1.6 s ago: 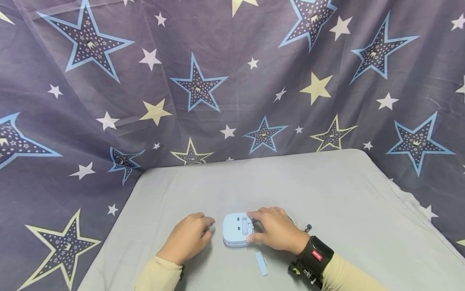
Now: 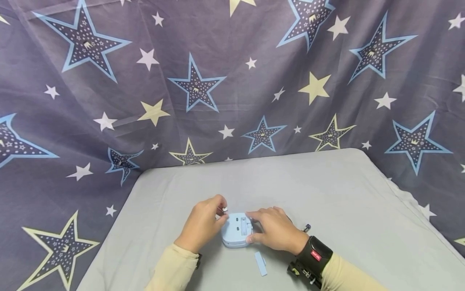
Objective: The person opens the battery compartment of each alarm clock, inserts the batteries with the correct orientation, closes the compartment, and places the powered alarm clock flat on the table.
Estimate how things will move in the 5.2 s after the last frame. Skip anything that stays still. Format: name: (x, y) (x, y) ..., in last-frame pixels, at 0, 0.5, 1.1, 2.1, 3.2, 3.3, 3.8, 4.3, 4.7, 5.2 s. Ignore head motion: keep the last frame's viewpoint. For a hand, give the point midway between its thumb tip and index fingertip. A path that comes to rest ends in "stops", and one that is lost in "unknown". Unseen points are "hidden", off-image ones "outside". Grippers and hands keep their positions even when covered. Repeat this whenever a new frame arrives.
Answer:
white battery: (224, 210) (233, 208) (241, 213) (244, 222) (244, 226) stops
left hand: (221, 211) (230, 208) (235, 210) (239, 214) stops

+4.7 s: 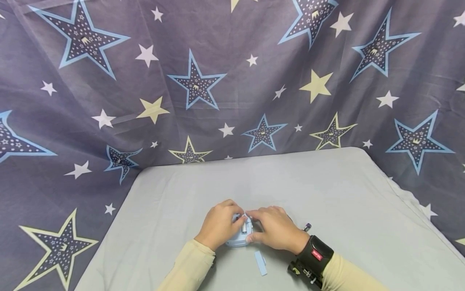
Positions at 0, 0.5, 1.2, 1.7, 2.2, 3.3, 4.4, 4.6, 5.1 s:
left hand: (239, 215) (239, 215) (239, 217) (239, 218) (239, 218) (239, 219) (239, 219) (238, 218) (229, 226)

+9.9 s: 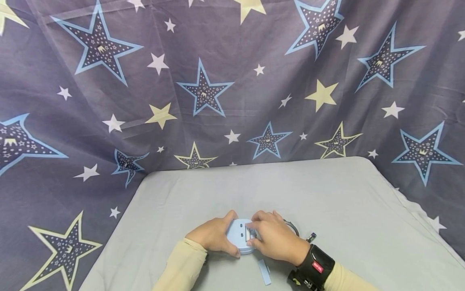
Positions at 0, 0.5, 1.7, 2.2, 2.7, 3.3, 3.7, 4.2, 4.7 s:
light blue battery cover: (264, 272) (264, 272) (264, 272) (264, 272) (263, 272) (263, 271) (259, 268) (260, 266) (255, 245)
right hand: (241, 232) (239, 236) (248, 251) (256, 272) (257, 275) (256, 270) (251, 266) (248, 259) (247, 236)

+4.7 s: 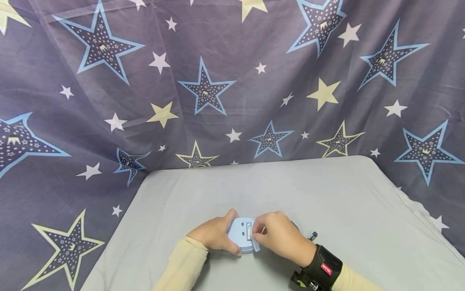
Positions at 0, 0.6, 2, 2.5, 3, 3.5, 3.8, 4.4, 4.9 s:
light blue battery cover: (256, 243) (253, 231) stops
right hand: (248, 235) (248, 225) stops

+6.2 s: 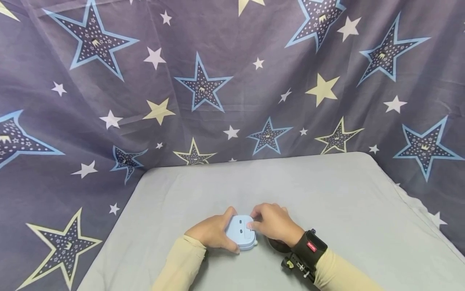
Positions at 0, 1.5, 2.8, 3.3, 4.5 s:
light blue alarm clock: (241, 232) (242, 232) (240, 230) (239, 226) (227, 219)
left hand: (232, 235) (232, 234) (231, 229) (230, 224) (221, 214)
right hand: (244, 221) (249, 212) (260, 208) stops

